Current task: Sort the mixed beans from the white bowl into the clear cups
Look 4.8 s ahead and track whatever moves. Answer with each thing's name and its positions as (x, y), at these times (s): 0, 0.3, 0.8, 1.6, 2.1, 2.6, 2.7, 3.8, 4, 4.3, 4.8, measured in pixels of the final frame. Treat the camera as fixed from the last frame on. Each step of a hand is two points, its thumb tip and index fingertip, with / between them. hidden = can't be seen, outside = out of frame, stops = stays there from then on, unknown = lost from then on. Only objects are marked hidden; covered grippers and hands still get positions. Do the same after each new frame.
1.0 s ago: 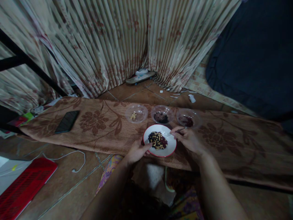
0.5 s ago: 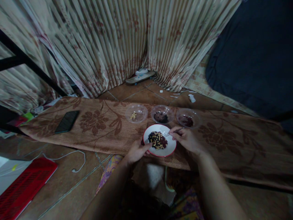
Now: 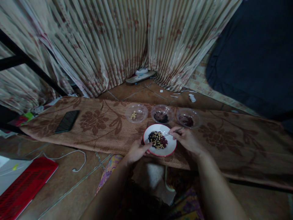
metal tweezers: (171, 133) (171, 133) (206, 120) (173, 132) (171, 134) (171, 132) stops
right hand: (170, 133)/(170, 136) (170, 133)/(170, 135) (203, 119)/(202, 120) (172, 133)/(170, 134) (168, 135)/(168, 136) (170, 134)/(169, 135) (171, 133)/(169, 135) (170, 134)/(169, 135) (170, 133)/(170, 135) (172, 131)/(171, 133) (168, 132)/(167, 133)

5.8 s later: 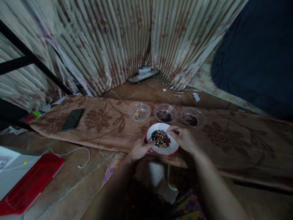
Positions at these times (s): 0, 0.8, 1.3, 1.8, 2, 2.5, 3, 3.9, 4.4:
metal tweezers: (170, 131) (172, 130) (206, 119) (196, 120) (175, 128) (171, 130) (171, 130) (215, 117) (191, 124)
right hand: (168, 132)/(167, 134) (170, 131)/(169, 132) (201, 118)/(201, 119) (193, 120)/(191, 121) (175, 129)/(173, 129) (169, 131)/(167, 133) (169, 130)/(167, 133) (211, 115)/(209, 118) (188, 122)/(186, 124)

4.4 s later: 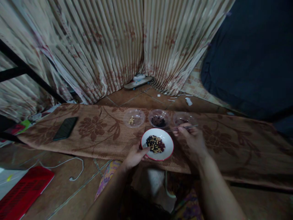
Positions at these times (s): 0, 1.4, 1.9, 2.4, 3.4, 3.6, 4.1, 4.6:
metal tweezers: (182, 128) (167, 135) (167, 135) (165, 135) (169, 132) (170, 131) (142, 111) (180, 135)
right hand: (179, 127)/(178, 128) (164, 136)/(163, 137) (165, 137)/(164, 138) (163, 138)/(162, 139) (167, 133)/(167, 133) (168, 130)/(168, 130) (140, 111)/(142, 112) (175, 134)/(176, 135)

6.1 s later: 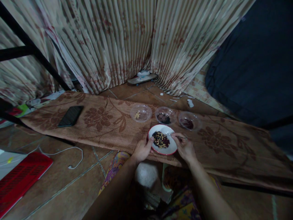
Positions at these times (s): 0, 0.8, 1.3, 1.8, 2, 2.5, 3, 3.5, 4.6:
metal tweezers: (174, 136) (177, 139) (176, 138) (177, 138) (177, 138) (181, 136) (206, 122) (179, 135) (174, 136)
right hand: (173, 137)/(171, 137) (176, 139)/(173, 139) (175, 139)/(173, 139) (175, 139)/(173, 140) (175, 138)/(173, 139) (181, 136)/(179, 137) (206, 120)/(204, 122) (179, 134)/(178, 135) (174, 136)/(173, 138)

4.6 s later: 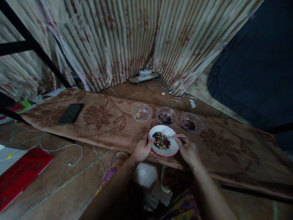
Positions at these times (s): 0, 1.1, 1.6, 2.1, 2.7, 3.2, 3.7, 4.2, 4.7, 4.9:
metal tweezers: (175, 137) hidden (180, 139) (180, 139) (179, 139) (182, 137) (207, 124) (181, 137) (179, 138) (178, 138)

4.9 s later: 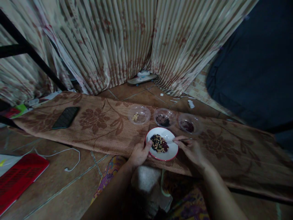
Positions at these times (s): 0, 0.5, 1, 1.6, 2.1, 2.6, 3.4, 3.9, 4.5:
metal tweezers: (176, 141) (176, 141) (178, 140) (206, 128) (178, 140) (174, 140) (174, 139) (172, 139) (171, 140)
right hand: (175, 141)/(173, 142) (174, 141)/(172, 142) (176, 140)/(174, 142) (206, 127)/(205, 128) (175, 140)/(173, 141) (172, 141)/(171, 142) (171, 139)/(172, 139) (169, 139)/(171, 140) (169, 140)/(170, 142)

